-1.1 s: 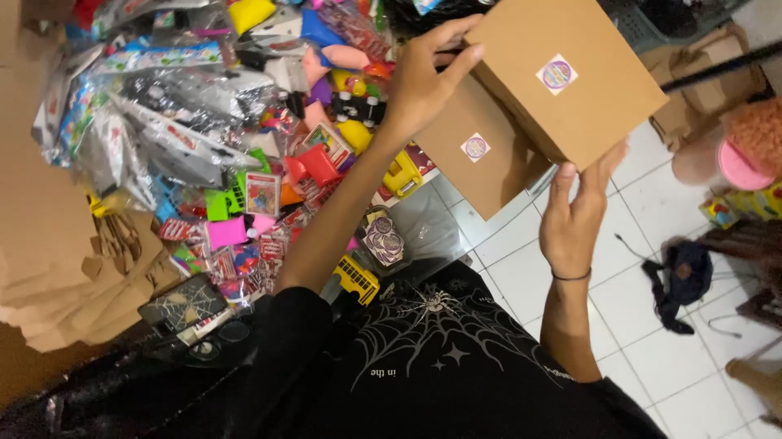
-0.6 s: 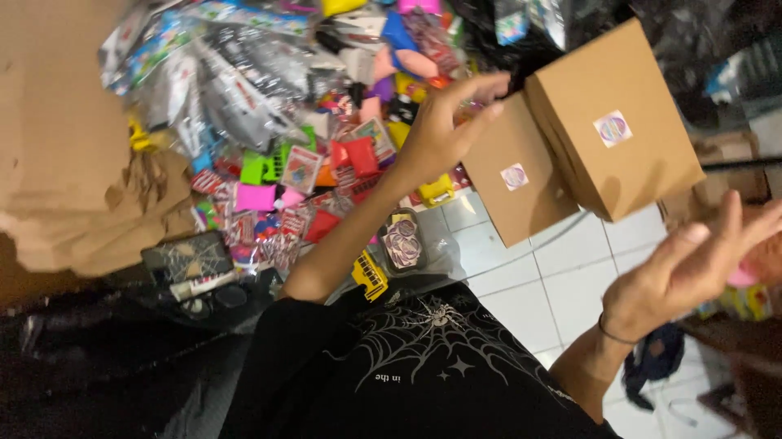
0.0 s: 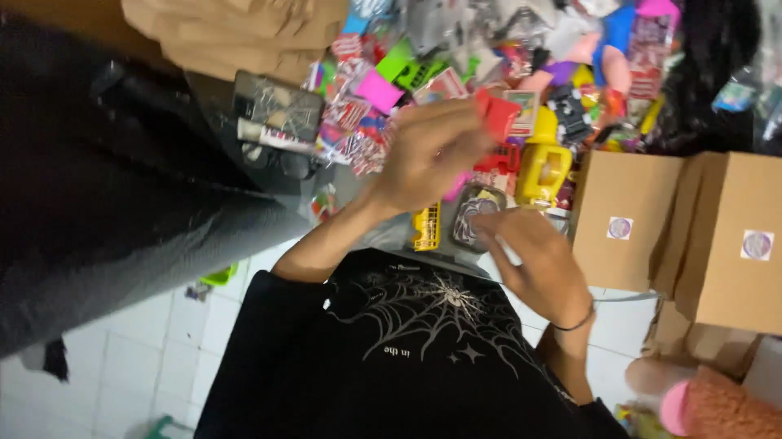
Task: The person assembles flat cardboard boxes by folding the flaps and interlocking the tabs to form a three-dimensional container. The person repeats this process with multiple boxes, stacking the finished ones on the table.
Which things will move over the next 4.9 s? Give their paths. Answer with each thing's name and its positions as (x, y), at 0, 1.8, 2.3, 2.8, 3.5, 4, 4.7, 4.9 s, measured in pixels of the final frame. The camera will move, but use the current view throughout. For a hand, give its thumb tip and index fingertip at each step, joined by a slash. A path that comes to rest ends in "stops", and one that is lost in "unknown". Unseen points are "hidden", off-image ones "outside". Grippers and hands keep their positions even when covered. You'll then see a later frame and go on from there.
foldable brown cardboard box blank: hidden hidden (168, 13) (170, 31) (332, 87) (467, 20) (480, 14) (481, 0)
left hand: (493, 140)/(485, 162) (252, 165)/(255, 163) (117, 37)/(200, 9) unknown

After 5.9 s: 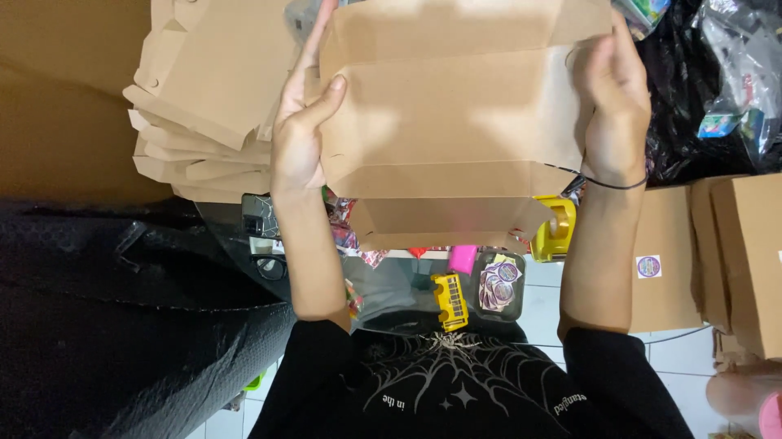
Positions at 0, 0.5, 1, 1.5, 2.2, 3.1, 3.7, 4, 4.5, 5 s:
foldable brown cardboard box blank: (455, 127) (456, 125) (460, 127) (457, 129) (456, 133) (452, 144) (453, 154) (453, 154) (437, 142) (435, 169)
left hand: (348, 77)/(327, 6) (332, 64)/(329, 3) (338, 59)/outside (347, 60)/(340, 2) (365, 61)/(346, 92) (365, 67)/(342, 105) (374, 79)/(388, 66) (370, 88)/(389, 78) (341, 67)/(352, 52) (420, 99)/(415, 88)
right hand: (600, 44)/(583, 6) (631, 32)/(587, 6) (643, 32)/(596, 36) (602, 34)/(560, 18) (549, 53)/(558, 36) (545, 54)/(561, 50) (541, 56)/(546, 52) (546, 64)/(544, 56) (529, 66)/(549, 40) (507, 76)/(516, 81)

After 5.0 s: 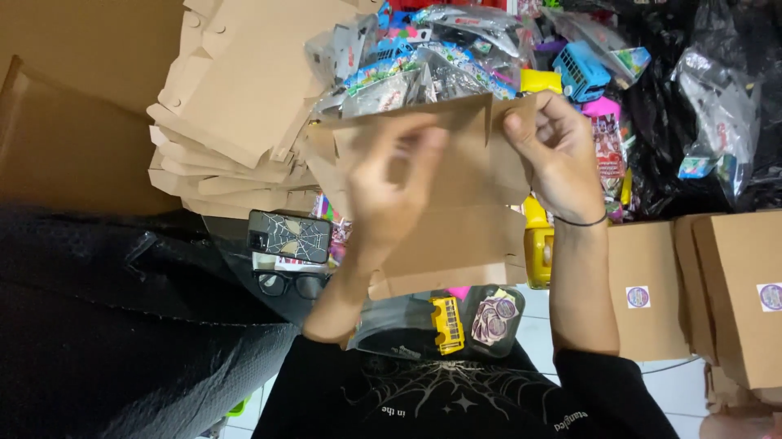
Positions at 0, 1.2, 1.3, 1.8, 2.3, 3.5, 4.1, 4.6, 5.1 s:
foldable brown cardboard box blank: (440, 195) (445, 213) (446, 211) (448, 206) (446, 205) (447, 204) stops
left hand: (431, 133)/(427, 123) (470, 140)/(469, 132) (471, 138)/(471, 132) (473, 143)/(476, 137) (475, 144)/(478, 139) (470, 143)/(469, 125) (472, 144)/(469, 132) (475, 147)/(472, 135) (475, 144)/(466, 132)
right hand: (507, 117)/(514, 122) (496, 123)/(497, 130) (494, 120)/(495, 132) (494, 126)/(494, 135) (493, 126)/(495, 138) (494, 137)/(490, 127) (486, 146)/(485, 137) (480, 152)/(489, 111) (480, 149)/(479, 112)

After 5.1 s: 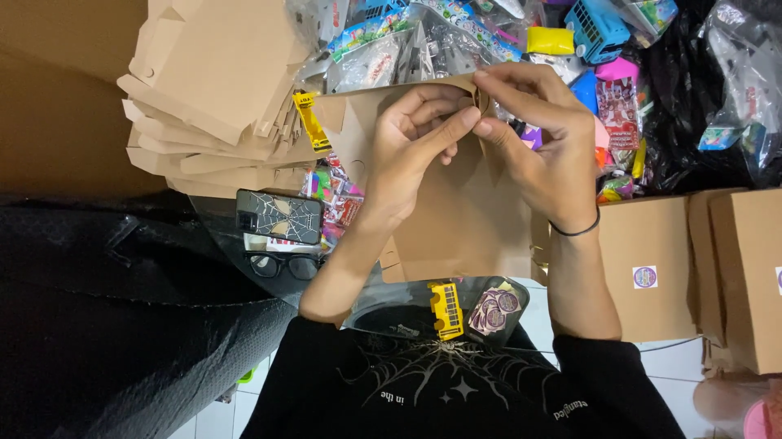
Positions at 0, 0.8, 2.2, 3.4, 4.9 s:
left hand: (472, 116)/(463, 100) (470, 116)/(480, 102) (466, 121)/(469, 109) (482, 133)/(481, 122) (467, 120)/(461, 111)
right hand: (476, 122)/(476, 77) (475, 116)/(497, 72) (486, 118)/(488, 89) (500, 104)/(496, 108) (471, 117)/(470, 127)

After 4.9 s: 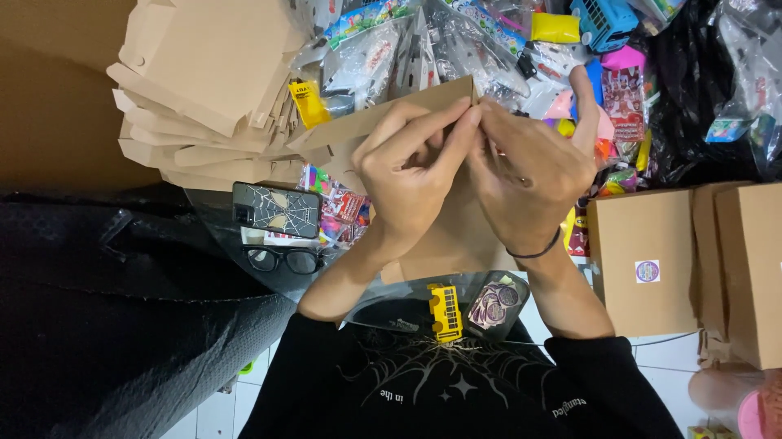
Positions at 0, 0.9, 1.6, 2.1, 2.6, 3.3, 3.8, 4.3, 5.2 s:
foldable brown cardboard box blank: (446, 185) (490, 137) (452, 157) (468, 181) (467, 179) (467, 176) (465, 172) stops
left hand: (470, 112)/(464, 102) (390, 103)/(364, 30) (376, 80)/(355, 15) (452, 133)/(449, 78) (443, 100)/(453, 84) (452, 105)/(460, 91) (453, 108)/(460, 91) (456, 109)/(460, 96) (480, 122)/(455, 61)
right hand: (474, 109)/(473, 119) (620, 42)/(629, 25) (493, 109)/(494, 109) (481, 109)/(496, 143) (476, 106)/(484, 106) (479, 107)/(489, 108) (476, 110)/(489, 110) (476, 110)/(488, 114) (485, 112)/(507, 128)

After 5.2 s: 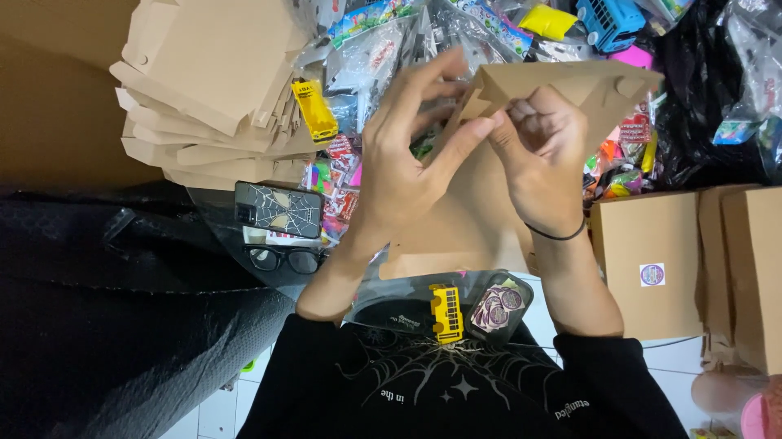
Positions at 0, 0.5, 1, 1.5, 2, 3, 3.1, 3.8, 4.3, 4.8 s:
foldable brown cardboard box blank: (474, 171) (475, 172) (472, 173) (456, 143) (457, 127) (460, 127) (458, 127) (461, 134) stops
left hand: (484, 123)/(460, 61) (479, 122)/(473, 67) (445, 98)/(443, 52) (343, 64)/(351, 28) (347, 51)/outside (344, 47)/(371, 4) (340, 50)/(372, 16) (342, 55)/(383, 37) (362, 59)/(382, 14) (367, 60)/(394, 33)
right hand: (489, 113)/(512, 129) (474, 118)/(478, 121) (462, 118)/(468, 104) (613, 72)/(646, 7) (588, 53)/(585, 85) (597, 54)/outside (598, 53)/outside (625, 71)/(579, 34) (599, 55)/(578, 20) (604, 56)/(589, 13)

